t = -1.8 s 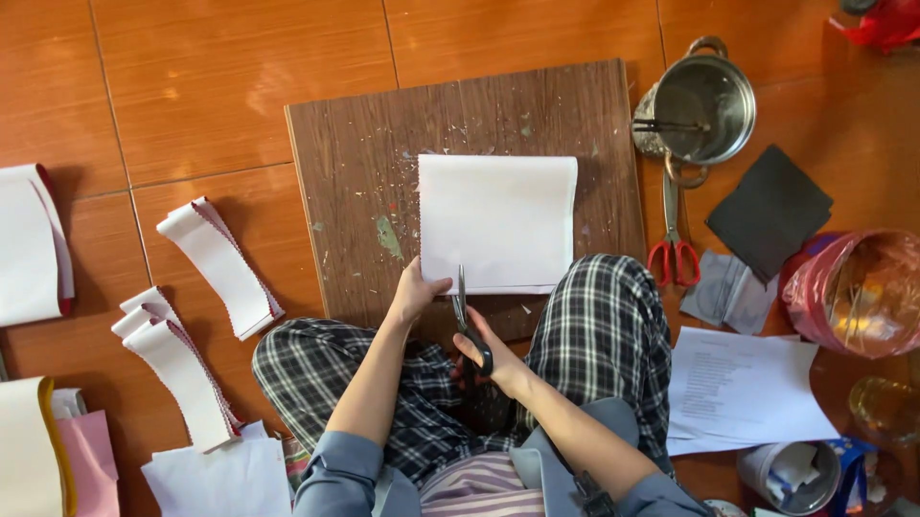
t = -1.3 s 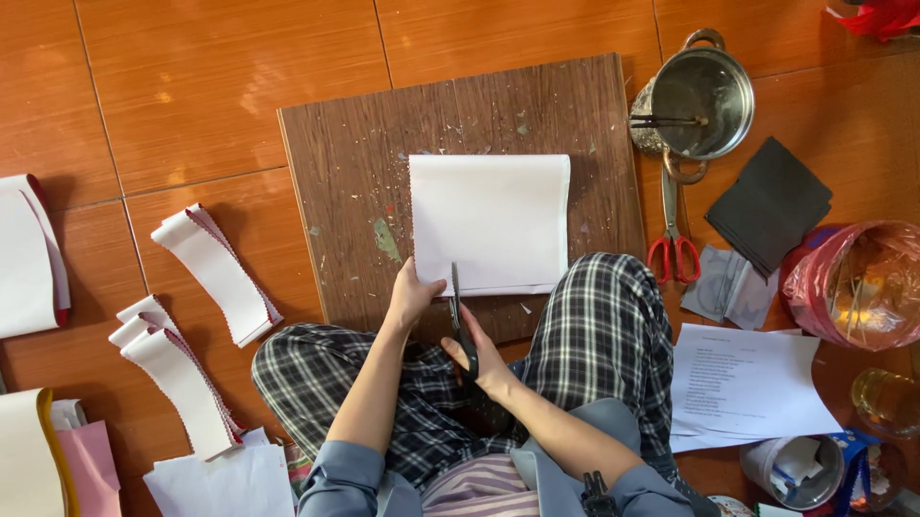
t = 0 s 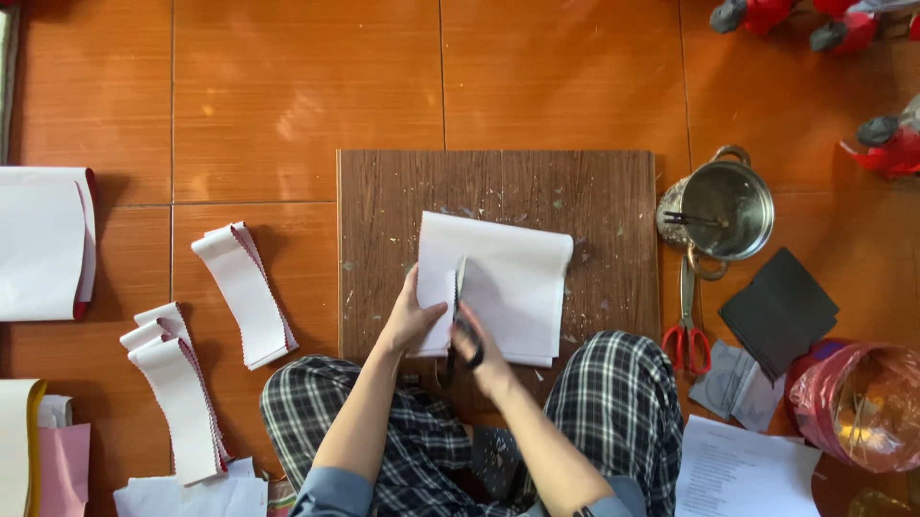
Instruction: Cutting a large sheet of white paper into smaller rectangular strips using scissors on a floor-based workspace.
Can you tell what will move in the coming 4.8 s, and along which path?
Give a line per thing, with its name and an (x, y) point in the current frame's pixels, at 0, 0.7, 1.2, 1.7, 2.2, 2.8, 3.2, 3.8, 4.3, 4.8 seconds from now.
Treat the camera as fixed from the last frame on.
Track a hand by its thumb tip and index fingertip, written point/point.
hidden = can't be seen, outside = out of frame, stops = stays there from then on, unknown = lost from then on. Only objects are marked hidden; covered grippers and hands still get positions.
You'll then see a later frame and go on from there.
black-handled scissors: (459, 319) (472, 281) (469, 284) (466, 280) (470, 284) (471, 283) (530, 281) (535, 291) (537, 304) (489, 381)
small folded white paper: (494, 287) (506, 291) (505, 294) (507, 288) (527, 300) (523, 296) (511, 292) (514, 297) (513, 298) (470, 246)
left hand: (445, 302)/(426, 257) (453, 316)/(435, 268) (451, 315)/(431, 267) (449, 302)/(428, 259) (265, 333)/(205, 316) (464, 344)/(453, 321) (464, 338)/(445, 305) (467, 317)/(460, 308) (472, 335)/(452, 298) (442, 293)/(421, 265)
right hand: (453, 325)/(465, 299) (456, 290)/(474, 262) (451, 290)/(471, 260) (449, 289)/(472, 258) (454, 293)/(476, 258) (459, 291)/(474, 255) (511, 290)/(542, 259) (515, 301)/(546, 271) (515, 309)/(546, 276) (479, 406)/(488, 364)

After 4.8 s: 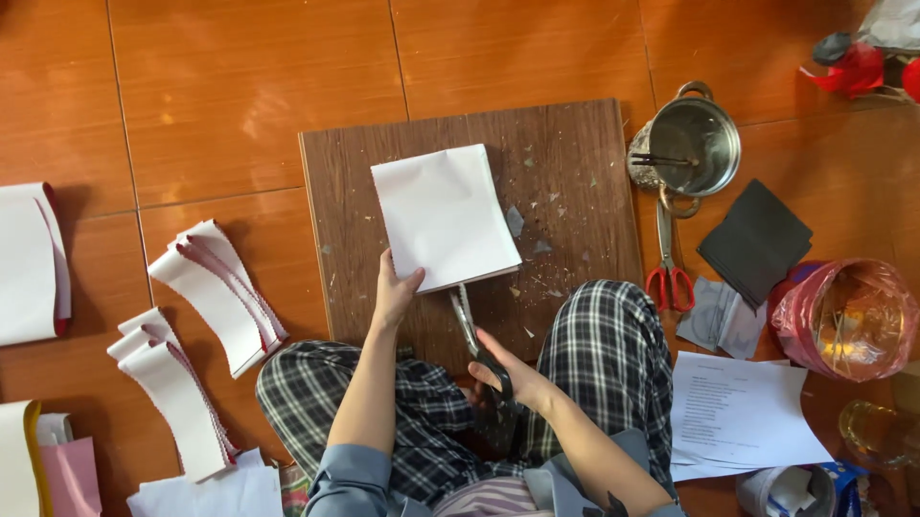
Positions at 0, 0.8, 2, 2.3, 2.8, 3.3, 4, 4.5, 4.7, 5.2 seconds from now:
black-handled scissors: (476, 345) (458, 332) (456, 286) (455, 293) (453, 276) (460, 259) (458, 258) (445, 261) stops
small folded white paper: (444, 218) (451, 236) (466, 262) (466, 263) (469, 264) stops
left hand: (422, 268)/(398, 244) (428, 286)/(409, 254) (437, 299)/(420, 264) (440, 296)/(422, 264) (439, 299)/(420, 264) (441, 304)/(422, 263) (240, 325)/(197, 301) (263, 317)/(212, 296) (414, 313)/(415, 302) (450, 313)/(441, 299)
right hand: (468, 368)/(474, 330) (445, 350)/(455, 313) (444, 296)/(446, 269) (436, 298)/(450, 271) (433, 286)/(456, 252) (443, 269)/(458, 236) (445, 269)/(460, 236) (434, 271)/(448, 238) (434, 272)/(450, 239) (441, 273)/(451, 238)

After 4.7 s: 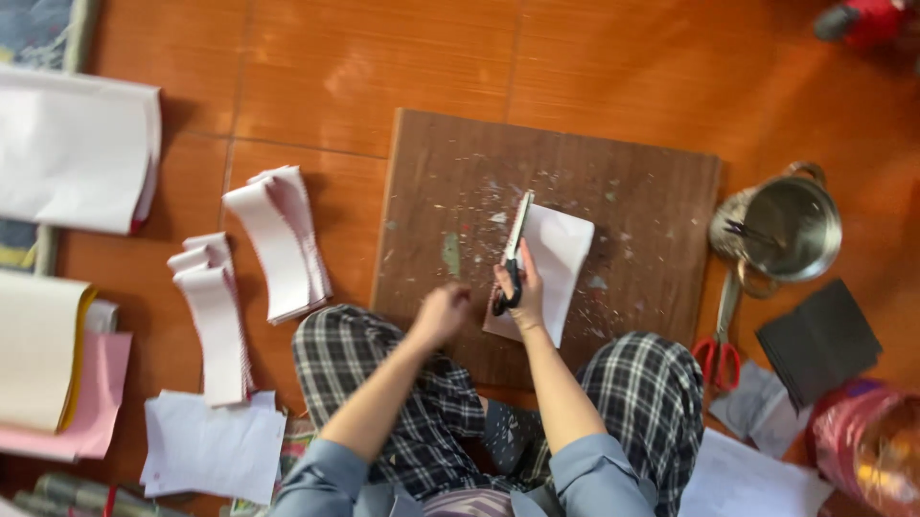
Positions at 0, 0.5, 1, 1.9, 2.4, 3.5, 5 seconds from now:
black-handled scissors: (512, 258) (539, 261) (553, 268) (558, 347) (528, 342) (523, 327) (541, 301)
small folded white paper: (546, 273) (546, 275) (515, 255) (511, 233) (517, 241) (517, 275) (538, 301)
left hand: (463, 299)/(467, 289) (498, 311)/(493, 293) (485, 296)/(477, 272) (489, 280)/(477, 253) (492, 289)/(480, 257) (493, 297)/(483, 258) (501, 320)/(500, 284)
right hand: (496, 267)/(522, 238) (507, 271)/(524, 238) (511, 266)/(545, 241) (526, 370)/(545, 316) (488, 357)/(508, 320) (496, 333)/(507, 306) (504, 294)/(532, 271)

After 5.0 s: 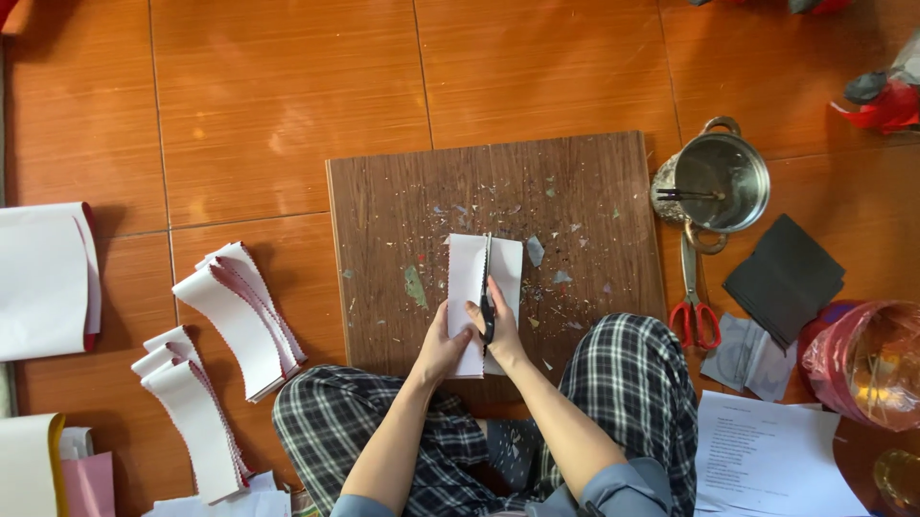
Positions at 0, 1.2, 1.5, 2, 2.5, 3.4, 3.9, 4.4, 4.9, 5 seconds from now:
black-handled scissors: (486, 299) (593, 243) stops
small folded white paper: (492, 302) (488, 290) (485, 290) (256, 270) hidden hidden hidden hidden hidden hidden
stack of white paper strips: (241, 317) (241, 317) (241, 317) (241, 317) (253, 296) (274, 279) (177, 418) (149, 443) stops
large red-and-white paper sheet: (43, 280) (43, 280) (43, 280) (43, 280) (43, 280) (43, 280) (43, 280) (43, 280) outside outside
left hand: (470, 331)/(461, 298) (482, 331)/(456, 296) (476, 299)/(456, 294) (248, 290)/(242, 271) (263, 308)/(212, 331) (270, 286)/(255, 279) (171, 416)/(147, 405) (51, 364)/outside (71, 318)/(54, 317) (90, 293)/(76, 286)
right hand: (465, 305)/(488, 278) (491, 297)/(508, 274) (491, 291)/(503, 265) (490, 286)/(495, 273) (488, 289)/(494, 272) (493, 285)/(499, 269) (497, 280)/(503, 265) (488, 289)/(493, 274) (504, 308)/(509, 292) (503, 306)/(509, 290)

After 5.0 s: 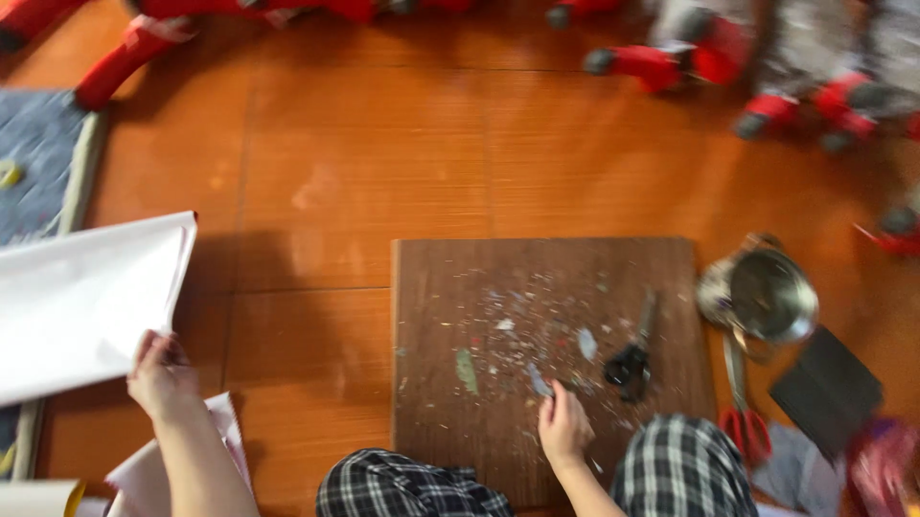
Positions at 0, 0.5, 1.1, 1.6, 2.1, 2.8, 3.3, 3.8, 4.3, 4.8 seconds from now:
large red-and-white paper sheet: (83, 306) (433, 323) (494, 361) (495, 341) (545, 354) (523, 327) (507, 311) (519, 309) stops
left hand: (161, 338)/(149, 330) (474, 423)/(476, 407) (483, 481)/(486, 466) (501, 487)/(498, 469) (467, 415)/(464, 398) (416, 397)/(401, 357) (389, 382)/(384, 336) (510, 437)/(504, 398) (512, 425)/(509, 390) (394, 406)/(370, 394)
right hand: (550, 398)/(556, 382) (601, 392)/(633, 372) (571, 398)/(591, 374) (576, 378)/(581, 365) (546, 452)/(540, 437) (420, 317)/(419, 287) (640, 399)/(660, 381) (634, 398)/(652, 371) (637, 397)/(648, 369) (639, 398)/(654, 379)

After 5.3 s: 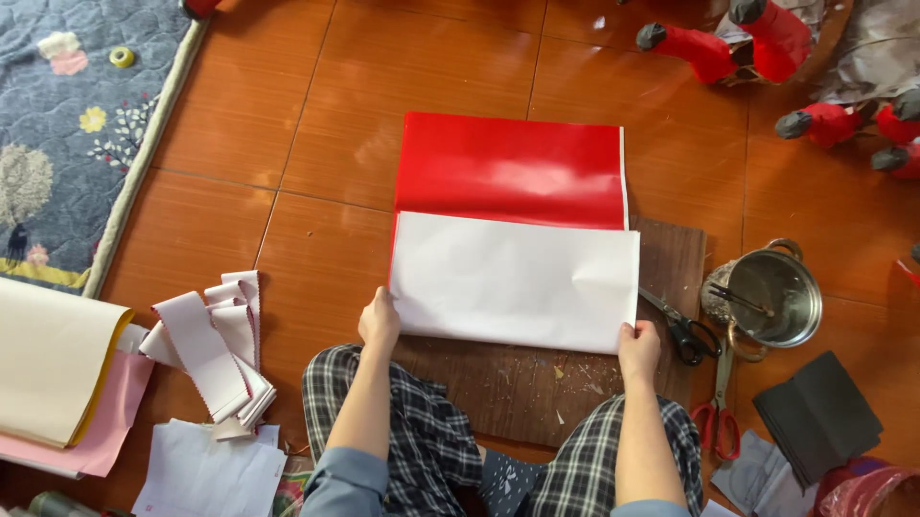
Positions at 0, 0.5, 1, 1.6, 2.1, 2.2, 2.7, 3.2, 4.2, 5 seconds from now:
black-handled scissors: (677, 325) (677, 325) (677, 325) (677, 325) (680, 334) (670, 310) (715, 346) stops
large red-and-white paper sheet: (515, 227) (513, 231) (512, 232) (507, 231) (502, 232) (502, 229) (507, 228) (503, 233) (518, 223) (513, 290)
left hand: (389, 295)/(387, 299) (393, 292)/(391, 303) (394, 295)/(387, 301) (489, 347)/(494, 316) (483, 346)/(495, 321) (481, 341)/(493, 318) (479, 343)/(487, 313) (466, 344)/(433, 295) (471, 343)/(439, 290) (482, 361)/(452, 335)
right hand: (624, 322)/(630, 325) (624, 322)/(634, 317) (622, 303)/(612, 329) (616, 323)/(619, 302) (640, 313)/(654, 284) (652, 313)/(665, 299) (481, 305)/(485, 285) (582, 310)/(608, 289) (628, 141)/(633, 127) (634, 330)/(625, 328)

